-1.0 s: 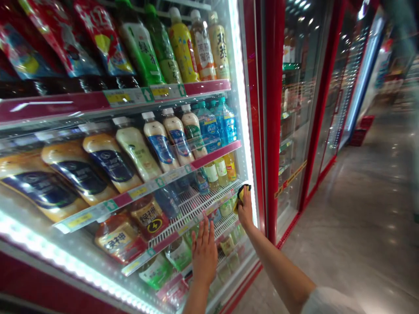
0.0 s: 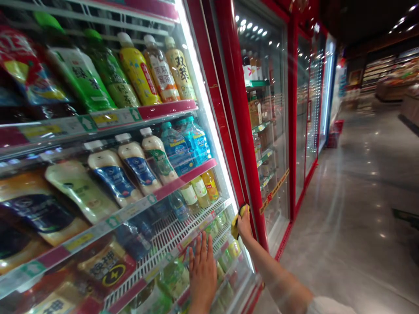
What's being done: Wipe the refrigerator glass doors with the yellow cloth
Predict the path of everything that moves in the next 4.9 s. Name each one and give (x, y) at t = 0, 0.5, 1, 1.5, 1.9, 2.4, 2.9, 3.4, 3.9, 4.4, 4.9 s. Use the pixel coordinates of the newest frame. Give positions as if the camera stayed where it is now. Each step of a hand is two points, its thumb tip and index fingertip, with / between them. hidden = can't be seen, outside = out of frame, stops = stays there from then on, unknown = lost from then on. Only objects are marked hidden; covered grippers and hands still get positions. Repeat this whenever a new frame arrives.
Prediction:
yellow cloth with black trim: (240, 221) (229, 205) (217, 217) (205, 240) (182, 259) (217, 230) (239, 212) (245, 221) (243, 230) (248, 238) (249, 225)
left hand: (216, 258)/(211, 238) (210, 255)/(206, 235) (194, 277)/(189, 255) (165, 310)/(161, 282) outside outside/(161, 296) (211, 271)/(204, 251) (228, 257)/(225, 239) (238, 255)/(235, 239) (239, 258)/(238, 251) (236, 265)/(236, 259)
right hand: (240, 213)/(247, 199) (228, 213)/(223, 200) (216, 227)/(204, 220) (205, 249)/(190, 242) (180, 274)/(161, 266) (217, 239)/(210, 225) (240, 217)/(231, 208) (245, 223)/(241, 213) (243, 234)/(241, 225) (246, 244)/(246, 242) (248, 231)/(247, 226)

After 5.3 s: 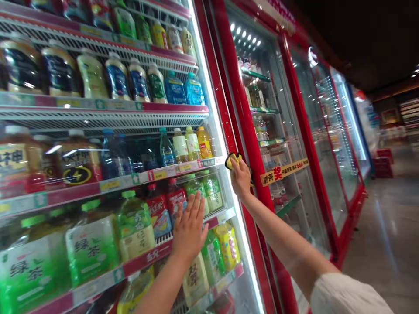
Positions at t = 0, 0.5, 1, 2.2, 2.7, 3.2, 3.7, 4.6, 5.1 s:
yellow cloth with black trim: (236, 166) (226, 168) (211, 176) (158, 220) (131, 238) (81, 255) (76, 267) outside outside
left hand: (208, 222)/(204, 198) (191, 218)/(184, 193) (174, 234)/(166, 207) (129, 261)/(113, 231) (91, 285)/(66, 255) outside/(7, 284) outside outside outside
right hand: (232, 171)/(229, 161) (221, 175)/(217, 166) (206, 184)/(199, 174) (151, 232)/(133, 226) (122, 253)/(94, 248) (62, 277)/(30, 279) (66, 288)/(17, 301) outside outside

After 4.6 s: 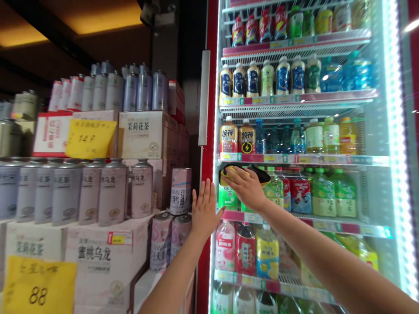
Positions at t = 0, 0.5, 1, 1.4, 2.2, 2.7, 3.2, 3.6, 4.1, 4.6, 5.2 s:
yellow cloth with black trim: (238, 174) (227, 171) (222, 173) (221, 153) (220, 185) (224, 210) (219, 204) (220, 192) (225, 185) (241, 184) (272, 181)
left hand: (221, 204)/(213, 182) (215, 205)/(205, 186) (213, 214)/(205, 194) (213, 220)/(206, 200) (213, 244)/(208, 222) (210, 246)/(208, 222) (223, 213)/(214, 193) (227, 199)/(224, 183) (237, 192)/(235, 178) (253, 195)/(254, 181) (283, 190)/(285, 175)
right hand: (232, 183)/(223, 177) (221, 177)/(210, 172) (215, 179)/(203, 174) (214, 161)/(204, 155) (215, 196)/(204, 191) (220, 220)/(205, 212) (236, 189)/(217, 186) (270, 203)/(261, 197) (306, 220)/(293, 208) (313, 223)/(302, 207) (333, 235)/(320, 220)

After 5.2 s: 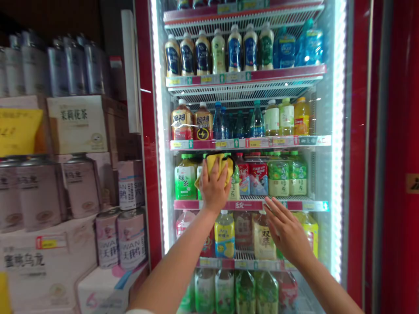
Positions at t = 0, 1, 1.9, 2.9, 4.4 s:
yellow cloth with black trim: (216, 172) (251, 177) (268, 164) (316, 179) (337, 201)
left hand: (228, 180)/(227, 166) (259, 192)/(262, 177) (273, 181)/(281, 166) (324, 198)/(333, 190) (349, 217)/(357, 212)
right hand: (269, 220)/(260, 206) (301, 215)/(291, 198) (330, 221)/(313, 201) (363, 227)/(344, 205) (401, 258)/(385, 225)

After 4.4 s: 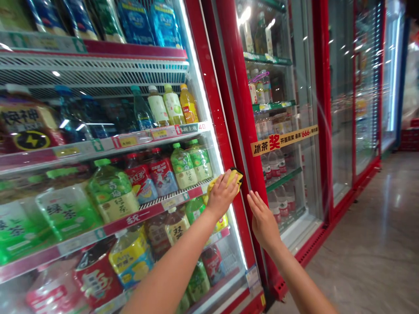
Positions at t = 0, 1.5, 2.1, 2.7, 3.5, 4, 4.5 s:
yellow cloth with black trim: (225, 184) (182, 216) (182, 226) (134, 223) (121, 248) (75, 254) (30, 278)
left hand: (232, 194)/(237, 188) (195, 221)/(199, 211) (185, 233)/(192, 224) (144, 241)/(147, 225) (126, 260)/(129, 247) (94, 267)/(87, 248) (58, 287)/(44, 265)
right hand: (256, 212)/(245, 194) (233, 217)/(220, 198) (232, 221)/(218, 201) (192, 236)/(180, 218) (180, 243)/(160, 230) (171, 248)/(161, 229) (128, 275)/(106, 263)

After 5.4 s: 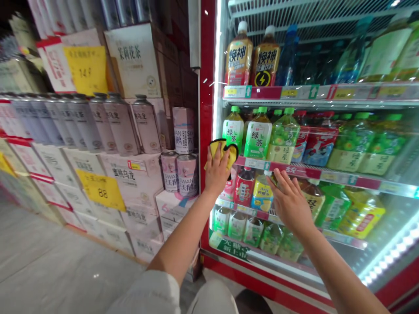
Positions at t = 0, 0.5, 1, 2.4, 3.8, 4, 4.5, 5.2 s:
yellow cloth with black trim: (223, 154) (211, 158) (206, 166) (261, 180) (326, 188) (335, 206) (357, 212) (351, 210)
left hand: (228, 169)/(228, 152) (222, 168)/(213, 152) (218, 176)/(207, 161) (265, 194)/(269, 179) (326, 205)/(346, 195) (334, 216)/(358, 215) (354, 222)/(381, 221) (316, 209)/(340, 196)
right hand: (276, 194)/(265, 178) (274, 196)/(265, 180) (272, 196)/(266, 182) (303, 214)/(292, 196) (371, 239)/(365, 214) (377, 244)/(374, 219) (395, 245)/(396, 220) (330, 217)/(353, 204)

